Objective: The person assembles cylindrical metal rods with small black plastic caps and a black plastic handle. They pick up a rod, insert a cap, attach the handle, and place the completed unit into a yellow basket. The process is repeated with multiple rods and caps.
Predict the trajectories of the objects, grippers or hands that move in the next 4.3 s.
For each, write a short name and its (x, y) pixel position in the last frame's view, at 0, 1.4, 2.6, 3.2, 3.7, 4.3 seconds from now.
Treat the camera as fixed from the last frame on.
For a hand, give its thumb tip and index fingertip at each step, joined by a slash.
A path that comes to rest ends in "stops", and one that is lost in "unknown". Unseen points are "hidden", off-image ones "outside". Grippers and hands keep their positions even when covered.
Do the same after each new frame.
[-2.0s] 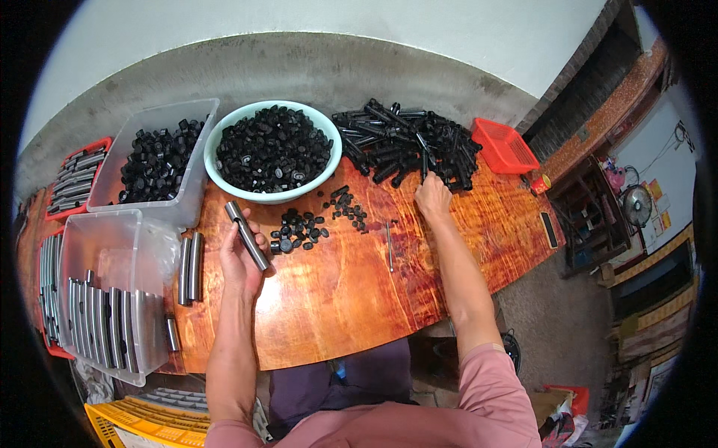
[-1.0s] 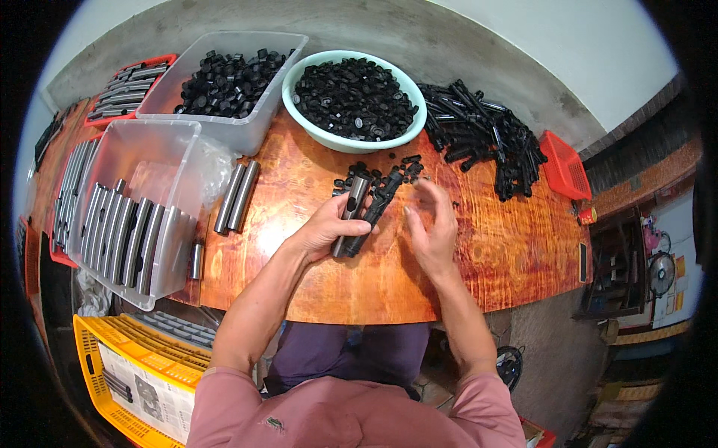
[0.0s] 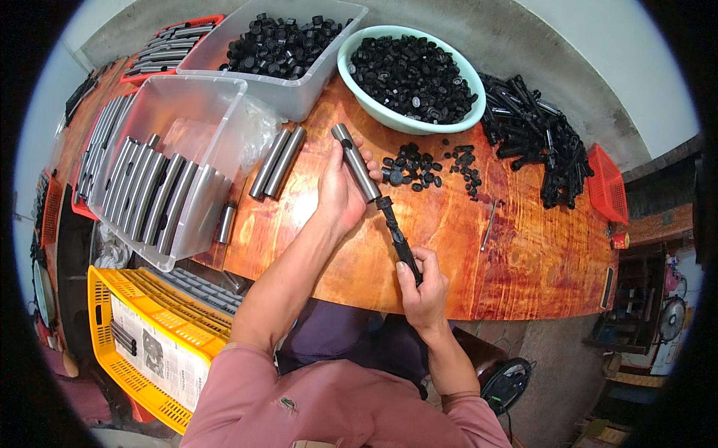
long metal tube with oval slot: (357, 164) (382, 151) (453, 175) (451, 175) (444, 174) (355, 175)
left hand: (336, 141)/(361, 143) (375, 157)/(400, 149) (430, 212)/(436, 211) (425, 212)/(434, 205) (425, 206)/(437, 208) (322, 137)/(365, 138)
right hand: (403, 262)/(411, 252) (391, 239)/(399, 233) (457, 171)/(445, 165) (456, 171)/(443, 166) (452, 170)/(435, 164) (385, 244)/(390, 244)

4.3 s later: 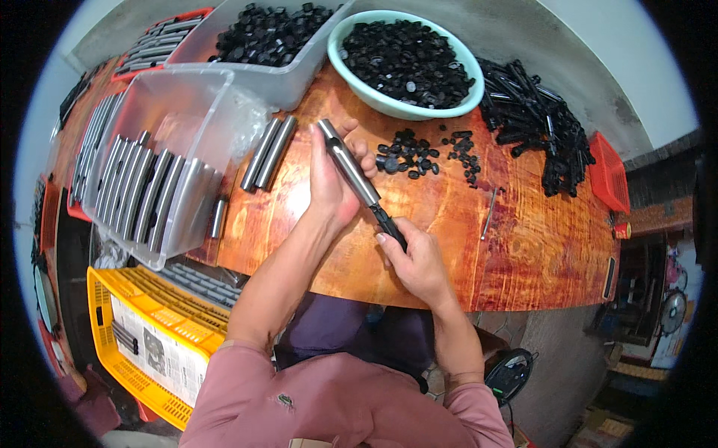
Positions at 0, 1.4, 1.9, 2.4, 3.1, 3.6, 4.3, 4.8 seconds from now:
long metal tube with oval slot: (349, 164) (366, 178) (359, 175) (359, 178) (361, 174) (358, 173) stops
long black plastic handle insert: (388, 226) (386, 237) (386, 240) (382, 235) (382, 235) (382, 234) (378, 234) (375, 231)
left hand: (314, 125)/(358, 125) (334, 136)/(377, 144) (330, 135)/(363, 148) (335, 138)/(362, 150) (338, 136)/(361, 149) (336, 136)/(357, 143) (331, 136)/(356, 142) (324, 134)/(358, 142)
right hand: (381, 235)/(387, 235) (377, 238)/(396, 209) (437, 254)/(441, 222) (419, 219)/(420, 193) (384, 224)/(366, 234) (387, 221)/(370, 235) (379, 222)/(370, 240) (378, 241)/(395, 219)

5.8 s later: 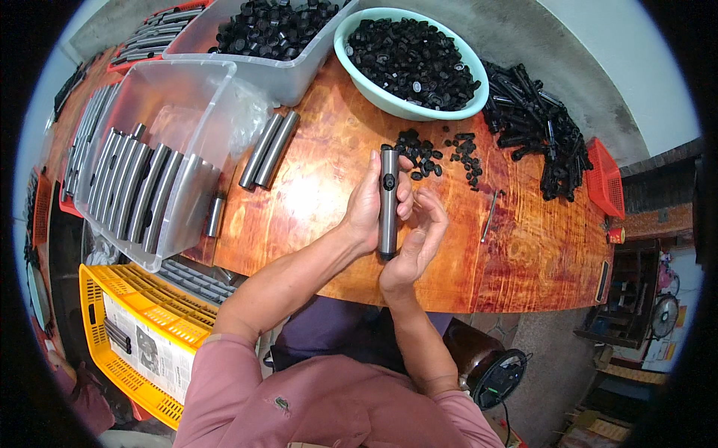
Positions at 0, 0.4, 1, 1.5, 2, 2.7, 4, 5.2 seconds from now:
long metal tube with oval slot: (388, 202) (377, 189) (373, 190) (376, 193) (389, 205) (403, 195) (373, 190) (398, 201)
long black plastic handle insert: (387, 256) (384, 241) (386, 240) (386, 243) hidden hidden (376, 239) hidden
left hand: (371, 152)/(407, 166) (351, 141)/(388, 150) (342, 145)/(378, 156) (347, 146)/(383, 161) (367, 156)/(400, 174) (425, 207)/(419, 191) (374, 147)/(404, 169) (389, 161)/(418, 174)
right hand: (426, 231)/(424, 194) (394, 234)/(404, 220) (373, 238)/(389, 240) (374, 241)/(392, 239) (434, 222)/(430, 199) (444, 221)/(442, 188) (550, 371)/(565, 323) (470, 220)/(475, 213)

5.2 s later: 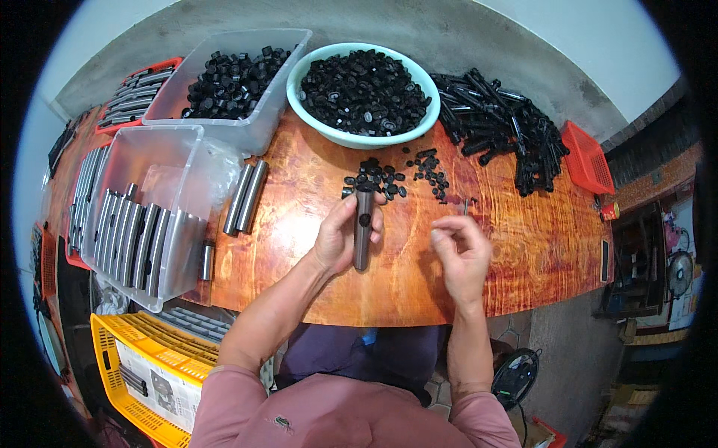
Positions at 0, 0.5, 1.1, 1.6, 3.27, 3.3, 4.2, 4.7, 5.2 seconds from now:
long metal tube with oval slot: (363, 227) (364, 240) (367, 229) (367, 225) (394, 193) (389, 192) (366, 215) stops
round black plastic end cap: (347, 193) (347, 193) hidden hidden (329, 184) (325, 175) (341, 187) hidden hidden
left hand: (348, 193)/(380, 200) (348, 217)/(383, 223) (359, 188)/(368, 194) (357, 184)/(367, 188) (341, 190)/(337, 172) (333, 185)/(330, 169) (334, 190)/(343, 177) (328, 184)/(346, 172) (330, 182)/(349, 188)
right hand: (434, 234)/(437, 226) (376, 259)/(384, 247) (375, 240)/(362, 232) (382, 231)/(362, 229) (386, 209)/(395, 195) (382, 212)/(391, 197) (365, 238)/(365, 224) (363, 238)/(371, 221) (366, 232)/(376, 214)

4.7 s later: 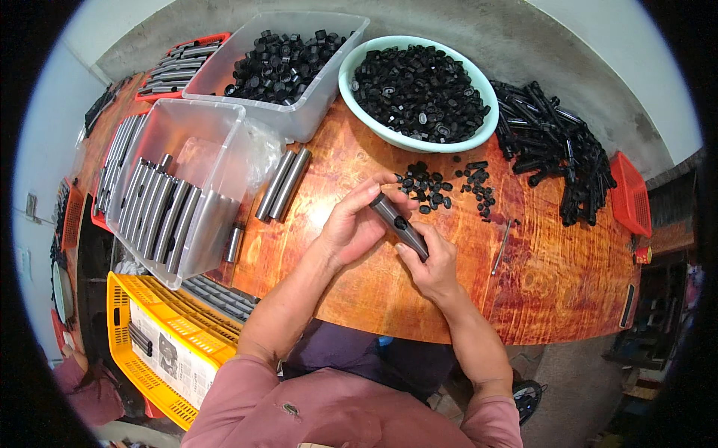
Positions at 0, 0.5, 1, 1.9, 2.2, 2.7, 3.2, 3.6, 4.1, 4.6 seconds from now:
long metal tube with oval slot: (399, 225) (402, 222) (399, 229) (405, 245) (408, 240) (386, 205) (417, 207) (411, 219) (234, 304) (248, 328)
round black plastic end cap: hidden hidden hidden (405, 242) (408, 235) (361, 171) (421, 189) (413, 194) (205, 274) (228, 300)
short steel cylinder tool: (233, 244) (233, 244) (233, 244) (233, 244) (233, 244) (233, 244) (233, 244) (233, 244) (233, 244) (295, 247)
left hand: (372, 185)/(392, 174) (374, 183)/(393, 192) (379, 187)/(394, 215) (437, 247)/(421, 243) (437, 241)/(423, 239) (394, 197)/(400, 191) (420, 225)/(426, 201) (356, 245)/(345, 208) (229, 306)/(234, 289) (248, 325)/(247, 308)
right hand: (399, 244)/(411, 228) (403, 239)/(416, 222) (396, 246)/(410, 229) (394, 244)/(393, 225) (388, 248)/(392, 226) (394, 242)/(407, 216) (402, 232)/(410, 212) (394, 245)/(405, 226) (293, 278)/(286, 266) (248, 252)/(250, 247)

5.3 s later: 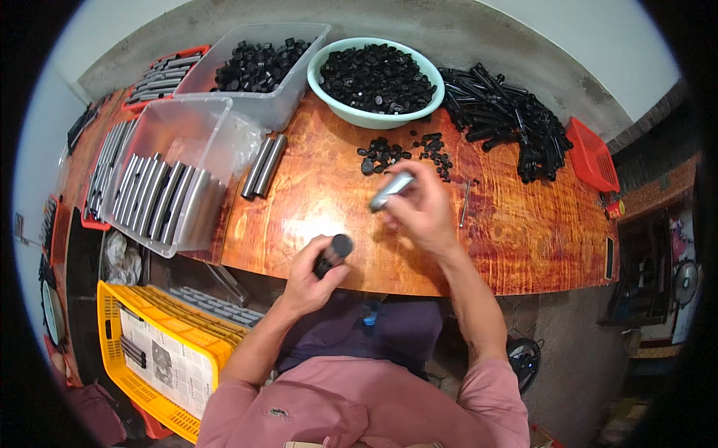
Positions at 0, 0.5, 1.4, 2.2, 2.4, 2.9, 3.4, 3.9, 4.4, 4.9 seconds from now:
long metal tube with oval slot: (330, 259) (386, 263) (389, 261) (407, 268) (406, 266) (385, 234) (348, 276) (279, 279) (319, 200) (347, 200)
round black plastic end cap: (342, 244) (404, 252) (407, 250) (428, 253) (427, 253) (398, 209) (360, 252) (275, 248) (318, 184) (341, 179)
short steel cylinder tool: (392, 190) (436, 230) (432, 230) (443, 234) (442, 233) (466, 203) (317, 200) (217, 200) (224, 208) (224, 208)
left hand: (344, 268)/(339, 244) (399, 276)/(401, 249) (401, 274)/(399, 246) (412, 284)/(406, 251) (412, 281)/(405, 249) (398, 247)/(392, 221) (346, 293)/(361, 257) (265, 280)/(292, 251) (323, 203)/(323, 197) (315, 171)/(355, 200)
right hand: (385, 196)/(388, 171) (428, 244)/(438, 206) (417, 236)/(435, 212) (446, 205)/(450, 218) (447, 202)/(449, 217) (479, 170)/(476, 184) (290, 239)/(277, 226) (239, 226)/(227, 211) (342, 390)/(327, 371) (398, 306)/(401, 279)

